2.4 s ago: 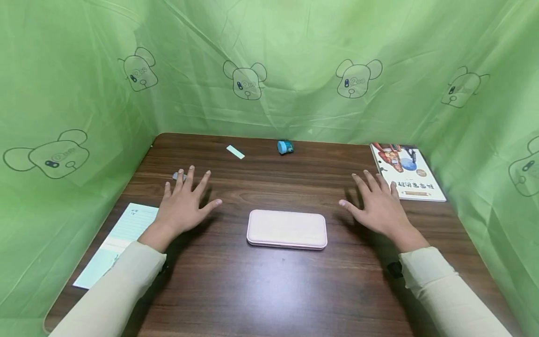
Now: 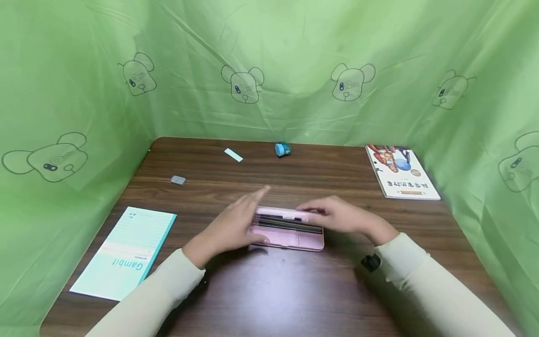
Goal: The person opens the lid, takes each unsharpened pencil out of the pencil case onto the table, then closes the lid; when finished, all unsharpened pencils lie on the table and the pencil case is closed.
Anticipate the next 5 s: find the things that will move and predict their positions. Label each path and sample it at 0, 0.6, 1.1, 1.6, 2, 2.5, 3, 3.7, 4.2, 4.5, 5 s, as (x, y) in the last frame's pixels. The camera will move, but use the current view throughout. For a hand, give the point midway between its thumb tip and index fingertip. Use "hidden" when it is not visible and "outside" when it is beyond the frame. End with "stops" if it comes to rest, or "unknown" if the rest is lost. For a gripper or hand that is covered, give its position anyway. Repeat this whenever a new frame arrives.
pink pencil case: (288, 229) (288, 216) stops
teal green pencil: hidden hidden hidden hidden hidden hidden (283, 225) (324, 207) (362, 209) stops
left hand: (267, 216) (258, 221) (254, 230) stops
right hand: (300, 216) (302, 179) (315, 186) (298, 225) (298, 227) (296, 230) (296, 229) (331, 216) (369, 216) stops

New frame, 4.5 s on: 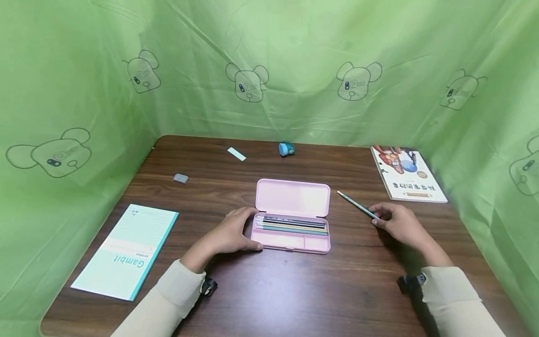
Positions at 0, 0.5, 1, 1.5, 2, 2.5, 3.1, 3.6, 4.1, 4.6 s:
yellow pencil: (293, 227) (293, 227) (293, 227) (293, 227) (289, 229) (290, 231) (358, 202) (373, 208) stops
right hand: (371, 218) (370, 218) (317, 218) (299, 229) (299, 231) (300, 231) (365, 208) (380, 213) (370, 207) (307, 225)

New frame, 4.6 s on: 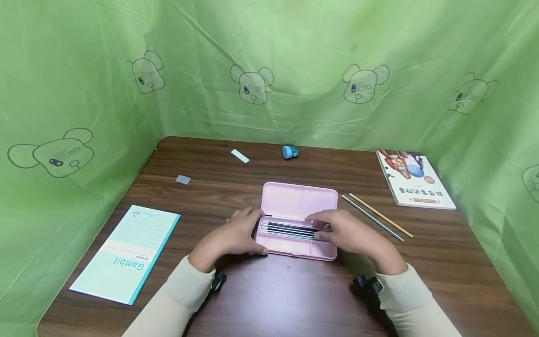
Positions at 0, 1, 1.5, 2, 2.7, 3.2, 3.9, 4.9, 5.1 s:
blue pencil: (296, 236) (292, 234) (293, 230) (376, 188) (380, 210) stops
right hand: (312, 230) (307, 238) (310, 232) (386, 195) (389, 212) (378, 204) (310, 232) stops

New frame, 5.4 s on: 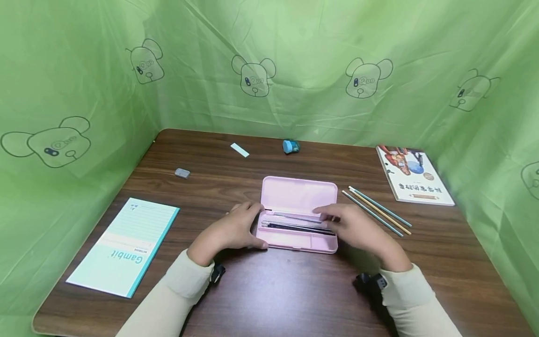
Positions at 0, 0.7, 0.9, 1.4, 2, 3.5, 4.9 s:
dark pencil with white eraser: (302, 219) (377, 195) (377, 200) (377, 202) hidden (380, 204) (380, 204)
dark pencil with yellowish end: hidden hidden hidden hidden (297, 228) (297, 227) (368, 202)
right hand: (320, 219) (391, 203) (391, 205) (391, 205) (346, 204) (310, 231) (376, 207)

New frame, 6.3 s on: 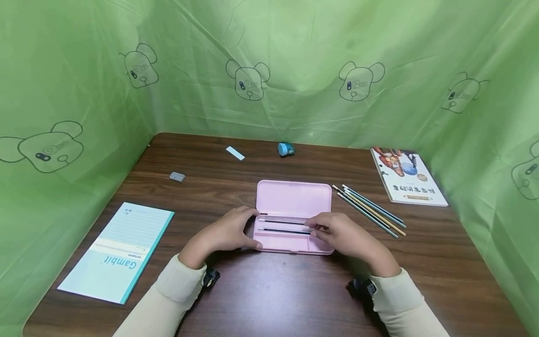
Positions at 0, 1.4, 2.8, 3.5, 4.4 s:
dark purple pencil: (293, 223) (343, 187) (371, 201) stops
black pencil: (293, 231) (293, 231) (293, 231) (291, 217) (317, 190)
right hand: (309, 232) (353, 197) (363, 192) (304, 220) (330, 195)

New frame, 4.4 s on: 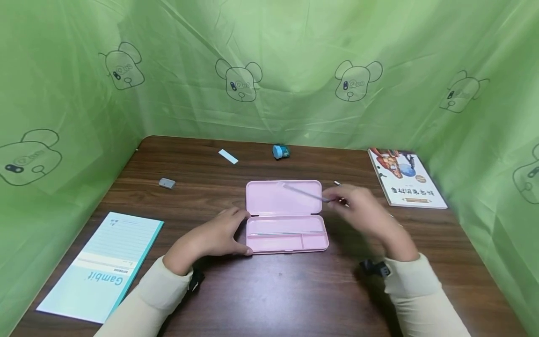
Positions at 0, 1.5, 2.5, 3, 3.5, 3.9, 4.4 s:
black pencil: (313, 197) (363, 197) stops
pale blue patterned pencil: (286, 233) (286, 233) (286, 233) (284, 234) (286, 229) (346, 191) (355, 217)
right hand: (327, 202) (372, 198) (300, 233) (301, 234) (306, 228) (357, 201) (363, 221)

